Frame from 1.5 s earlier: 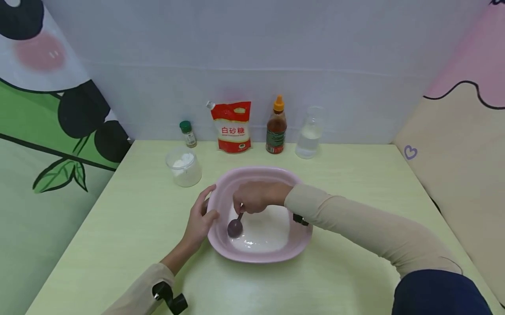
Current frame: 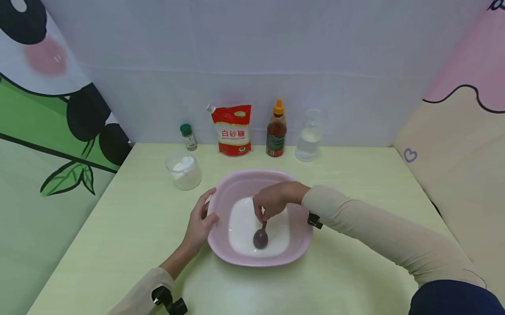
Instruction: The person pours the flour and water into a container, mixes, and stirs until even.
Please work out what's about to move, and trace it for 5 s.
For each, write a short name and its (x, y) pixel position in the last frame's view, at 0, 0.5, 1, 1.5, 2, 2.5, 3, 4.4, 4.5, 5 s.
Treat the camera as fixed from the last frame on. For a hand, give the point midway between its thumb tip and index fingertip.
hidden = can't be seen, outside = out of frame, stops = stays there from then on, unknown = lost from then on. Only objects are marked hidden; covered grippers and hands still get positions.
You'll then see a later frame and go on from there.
metal spoon: (262, 234) (244, 204) (253, 205) (243, 203) (256, 233) (243, 229) (260, 197) (247, 221) (246, 218) (273, 204)
right hand: (259, 217) (246, 200) (254, 196) (246, 200) (257, 221) (245, 217) (260, 195) (248, 216) (247, 214) (273, 201)

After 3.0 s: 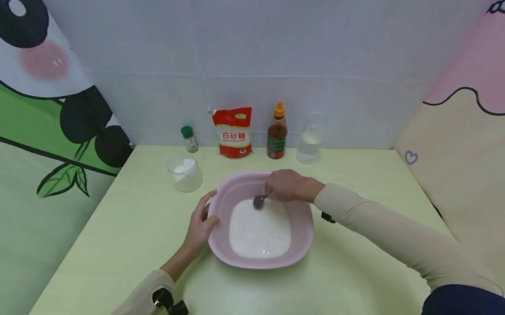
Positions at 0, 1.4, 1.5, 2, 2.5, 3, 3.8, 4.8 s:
metal spoon: (261, 199) (248, 224) (246, 220) (273, 206) (255, 228) (274, 202) (258, 204) (257, 206)
right hand: (261, 197) (249, 219) (248, 216) (274, 203) (255, 221) (274, 201) (260, 202) (258, 204)

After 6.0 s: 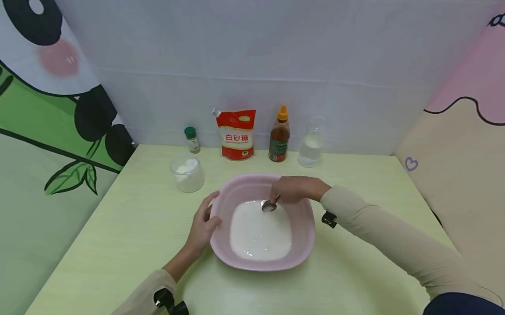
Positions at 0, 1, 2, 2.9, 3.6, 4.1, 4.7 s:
metal spoon: (271, 205) (275, 206) (270, 207) (259, 210) (249, 234) (283, 213) (242, 221)
right hand: (270, 201) (274, 202) (268, 203) (258, 206) (250, 224) (277, 209) (243, 216)

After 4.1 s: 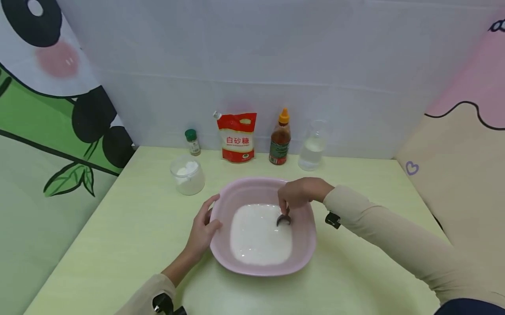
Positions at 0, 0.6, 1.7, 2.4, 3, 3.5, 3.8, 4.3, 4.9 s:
metal spoon: (285, 217) (243, 225) (255, 216) (263, 241) (275, 224) (247, 230) (268, 206) (258, 240) (271, 206)
right hand: (278, 212) (243, 220) (254, 212) (262, 231) (271, 219) (247, 223) (271, 202) (257, 230) (269, 204)

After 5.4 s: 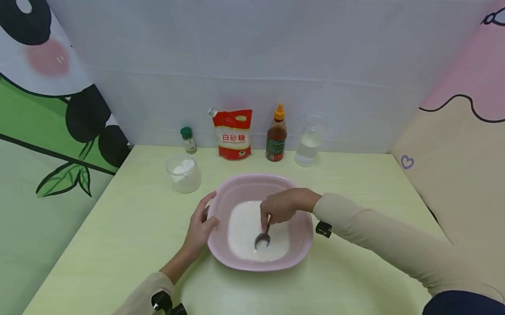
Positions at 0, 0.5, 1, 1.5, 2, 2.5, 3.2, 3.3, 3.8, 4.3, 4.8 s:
metal spoon: (264, 236) (262, 205) (264, 241) (262, 206) (262, 239) (270, 205) (247, 219) (253, 212) (280, 233) (255, 209) (272, 243)
right hand: (262, 225) (260, 201) (260, 230) (259, 202) (260, 228) (267, 201) (248, 213) (253, 207) (275, 225) (254, 205) (266, 230)

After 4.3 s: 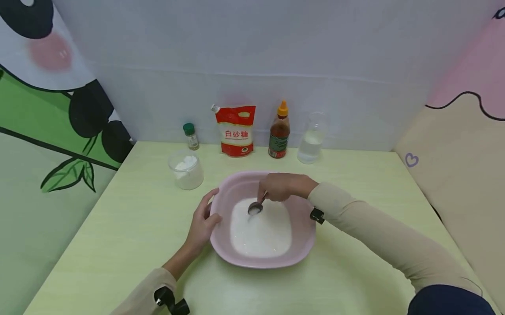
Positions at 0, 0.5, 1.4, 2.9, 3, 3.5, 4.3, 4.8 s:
metal spoon: (258, 206) (274, 240) (277, 235) (241, 206) (240, 207) (261, 243) (241, 207) (287, 208)
right hand: (257, 202) (269, 227) (272, 224) (239, 204) (237, 206) (259, 228) (242, 200) (279, 199)

